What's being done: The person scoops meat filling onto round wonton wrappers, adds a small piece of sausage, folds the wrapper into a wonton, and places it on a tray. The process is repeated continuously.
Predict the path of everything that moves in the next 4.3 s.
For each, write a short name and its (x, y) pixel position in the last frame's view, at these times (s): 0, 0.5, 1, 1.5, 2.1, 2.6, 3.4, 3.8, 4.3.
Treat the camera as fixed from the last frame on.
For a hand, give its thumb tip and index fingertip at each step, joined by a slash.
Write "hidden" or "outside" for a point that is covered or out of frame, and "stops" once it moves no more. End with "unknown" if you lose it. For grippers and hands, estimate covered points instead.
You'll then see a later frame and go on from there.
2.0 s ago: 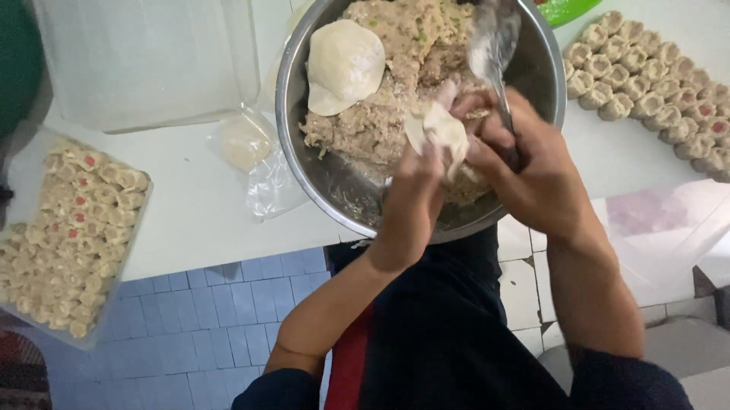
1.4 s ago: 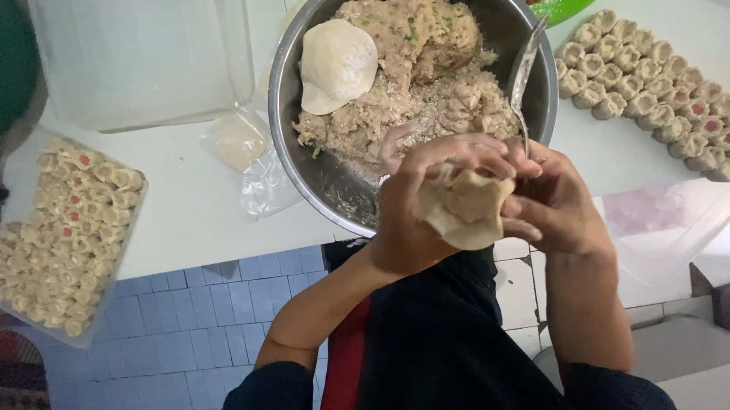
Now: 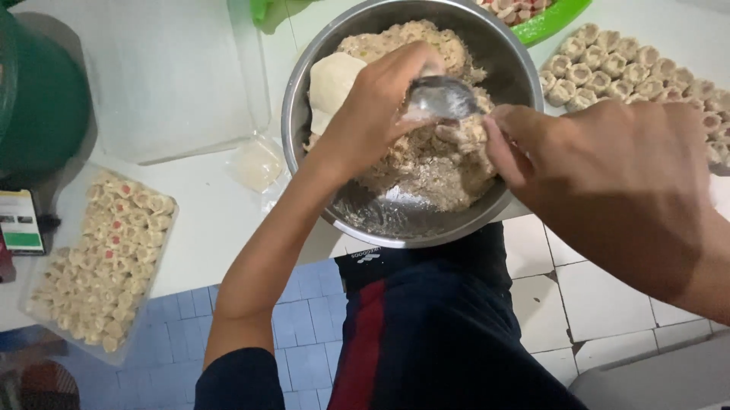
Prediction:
metal spoon: (465, 106) (479, 111) (462, 116) (479, 98) (456, 118) (479, 108) (480, 99) (469, 110) (471, 92)
open-topped wonton: (413, 105) (422, 104) (413, 107) (426, 92) (411, 113) (424, 103) (420, 100) (417, 106) (417, 92)
left hand: (446, 116)/(441, 79) (441, 131)/(450, 91) (461, 120)/(445, 108) (460, 124)/(449, 82) (450, 132)/(445, 104) (450, 129)/(444, 89) (456, 112)/(453, 95) (461, 115)/(449, 103) (460, 116)/(444, 83)
right hand: (489, 126)/(533, 147) (504, 130)/(532, 151) (491, 129)/(525, 150) (499, 113)/(529, 131) (484, 131)/(514, 145) (492, 117)/(531, 140) (500, 115)/(529, 135) (492, 113)/(525, 136) (491, 104)/(530, 125)

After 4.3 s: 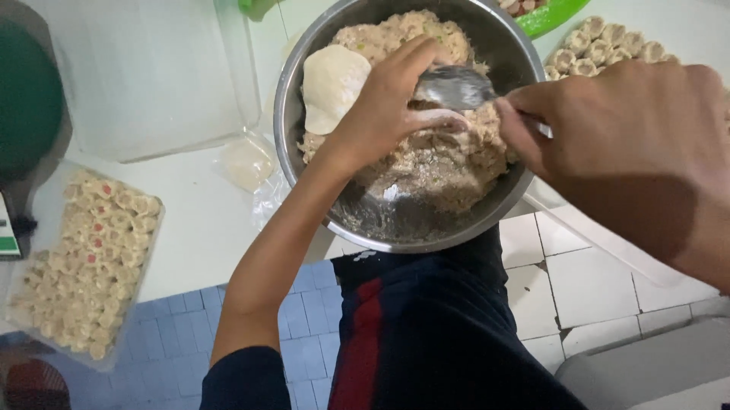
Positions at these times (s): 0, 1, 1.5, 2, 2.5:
metal spoon: (479, 93) (506, 88) (519, 82) (491, 100) (475, 106)
open-topped wonton: (420, 91) (451, 83) (454, 88) (430, 98) (424, 99)
left hand: (464, 118)/(449, 82) (511, 108)/(490, 80) (485, 100)/(491, 65) (466, 112)/(462, 81) (473, 109)/(462, 90)
right hand: (500, 108)/(539, 130) (538, 90)/(574, 106) (530, 93)/(593, 132) (513, 112)/(551, 115) (511, 116)/(536, 131)

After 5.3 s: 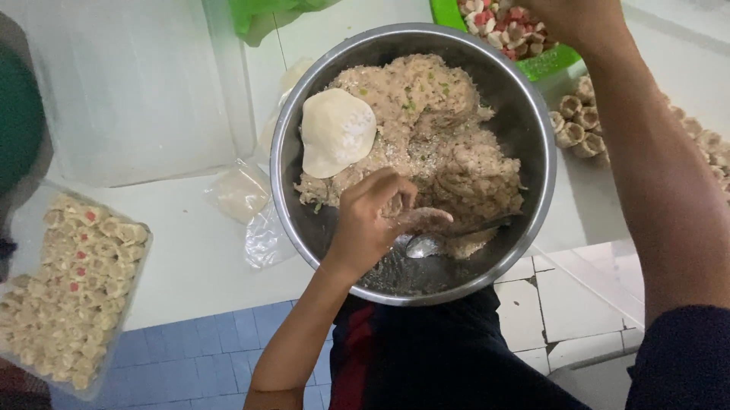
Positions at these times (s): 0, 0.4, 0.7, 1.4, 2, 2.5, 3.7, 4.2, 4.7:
open-topped wonton: (394, 206) (456, 193) (500, 250) (479, 230) (483, 242) (473, 249) (449, 257) (653, 175) (627, 173)
small pale sausage piece: hidden (533, 184) (513, 238) (471, 225) hidden hidden hidden hidden (627, 172)
left hand: (431, 208)/(414, 198) (497, 235)/(479, 152) (554, 268)/(537, 227) (528, 262)/(529, 195) (525, 275)/(520, 214) (517, 243)/(499, 250) (403, 233)/(505, 191) (340, 162)/(379, 136) (342, 160)/(384, 150)
right hand: (508, 8)/outside (548, 179)/(538, 171) (525, 250)/(520, 233) (519, 257)/(541, 236) (471, 275)/(501, 231) (462, 258)/(480, 232) (436, 266)/(438, 225) (638, 186)/(659, 166) (616, 191)/(641, 168)

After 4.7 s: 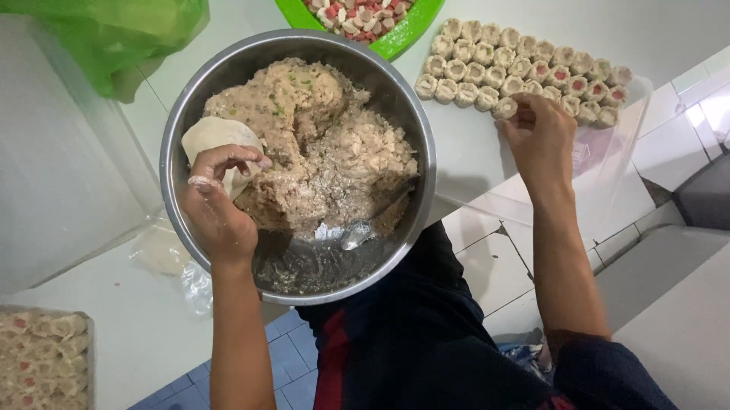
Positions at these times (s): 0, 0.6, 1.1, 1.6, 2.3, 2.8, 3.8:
open-topped wonton: (486, 100) (486, 100) (488, 98) (370, 213) (346, 216) (340, 214) (320, 218)
small pale sausage piece: (505, 106) (508, 107) (498, 116) (484, 127) stops
left hand: (190, 182)/(253, 159) (205, 182)/(258, 164) (243, 176)/(268, 165) (410, 222)/(391, 204) (374, 205)/(337, 164) (348, 191)/(335, 167) (336, 199)/(317, 176)
right hand: (505, 126)/(515, 99) (493, 120)/(503, 92) (483, 105)/(490, 84) (377, 227)/(385, 191) (351, 234)/(354, 215) (338, 252)/(348, 243) (325, 243)/(339, 227)

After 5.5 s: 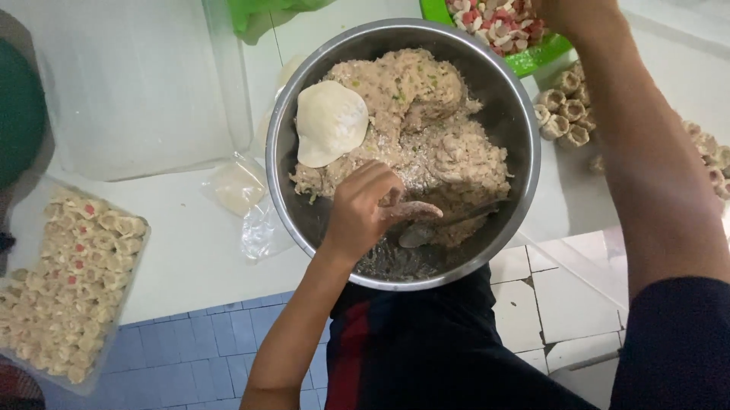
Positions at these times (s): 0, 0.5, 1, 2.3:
open-topped wonton: (388, 198) (378, 188) (415, 206) (426, 237)
small pale sausage piece: hidden hidden (423, 216) (428, 232)
left hand: (426, 206)/(393, 205) (418, 194)/(400, 180) (454, 223)/(446, 187) (465, 251)/(454, 233)

